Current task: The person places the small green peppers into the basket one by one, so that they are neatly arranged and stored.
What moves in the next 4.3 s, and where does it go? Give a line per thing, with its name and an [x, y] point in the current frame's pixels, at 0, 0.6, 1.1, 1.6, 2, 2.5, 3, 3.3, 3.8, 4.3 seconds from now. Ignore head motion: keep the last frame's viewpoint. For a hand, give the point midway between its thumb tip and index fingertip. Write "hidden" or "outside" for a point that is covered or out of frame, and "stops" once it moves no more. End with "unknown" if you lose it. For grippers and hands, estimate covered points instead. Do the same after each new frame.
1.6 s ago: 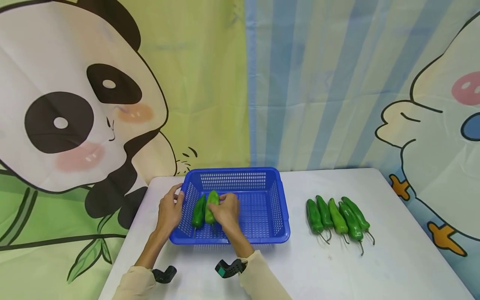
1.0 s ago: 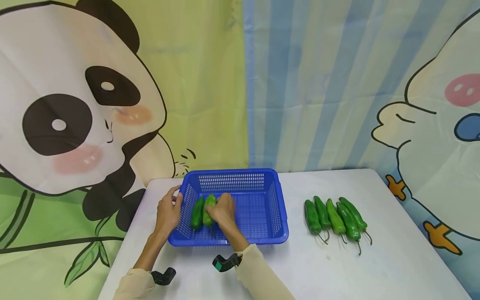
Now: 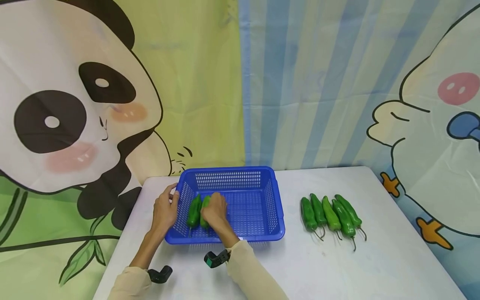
right hand: [204, 210] [205, 211] [206, 212] [209, 207] [212, 201] [223, 189] [242, 183] [255, 181] [272, 180] [288, 186]

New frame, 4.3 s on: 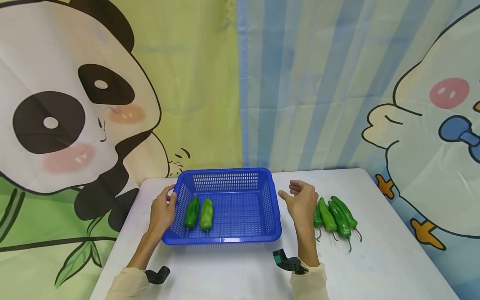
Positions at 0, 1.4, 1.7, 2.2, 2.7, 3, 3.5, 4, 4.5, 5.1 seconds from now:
slender dark green pepper: [305, 215] [305, 215] [303, 213] [298, 212] [296, 213] [296, 212] [295, 208] [295, 206] [294, 202] [295, 196]
right hand: [285, 187] [304, 209] [303, 210] [299, 212] [295, 217] [295, 216] [295, 208] [295, 204] [297, 200] [298, 195]

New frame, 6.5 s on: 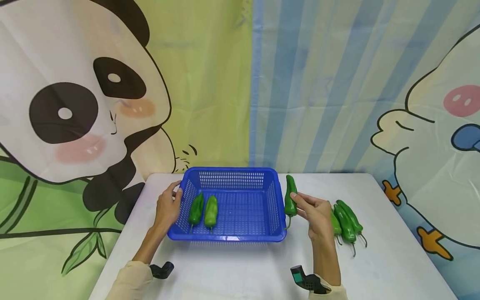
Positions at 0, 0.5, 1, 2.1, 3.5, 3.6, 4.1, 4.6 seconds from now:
slender dark green pepper: [291, 196] [286, 196] [278, 196] [259, 194] [237, 198] [236, 199] [232, 200] [227, 204]
right hand: [294, 195] [289, 195] [281, 195] [259, 193] [235, 197] [235, 197] [230, 200] [225, 203]

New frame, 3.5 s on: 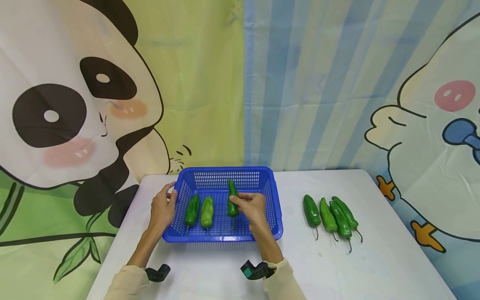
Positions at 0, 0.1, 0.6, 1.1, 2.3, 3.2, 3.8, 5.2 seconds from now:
slender dark green pepper: [233, 198] [232, 198] [228, 200] [223, 204] [220, 207] [218, 208] stops
right hand: [231, 197] [230, 197] [226, 200] [221, 203] [218, 206] [216, 206] [214, 208] [241, 190]

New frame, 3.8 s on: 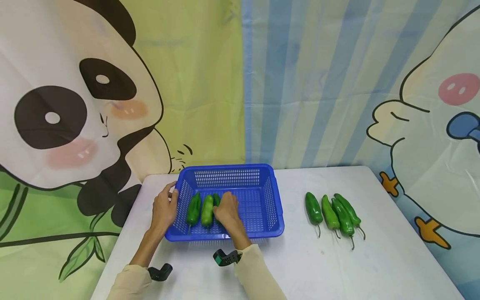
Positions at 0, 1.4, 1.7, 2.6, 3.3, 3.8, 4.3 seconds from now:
right hand: [216, 207] [241, 188] [256, 185] [287, 184] [307, 194] [313, 200] [311, 206]

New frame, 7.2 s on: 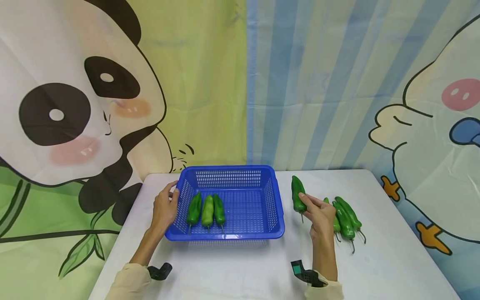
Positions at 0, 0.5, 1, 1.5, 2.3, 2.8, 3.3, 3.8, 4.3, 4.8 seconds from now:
plump dark green pepper: [299, 194] [294, 192] [288, 191] [277, 190] [263, 191] [255, 193] [251, 195] [246, 197] [237, 199] [234, 199]
right hand: [302, 195] [298, 192] [291, 191] [279, 191] [265, 193] [256, 194] [251, 196] [245, 198] [237, 199] [233, 200]

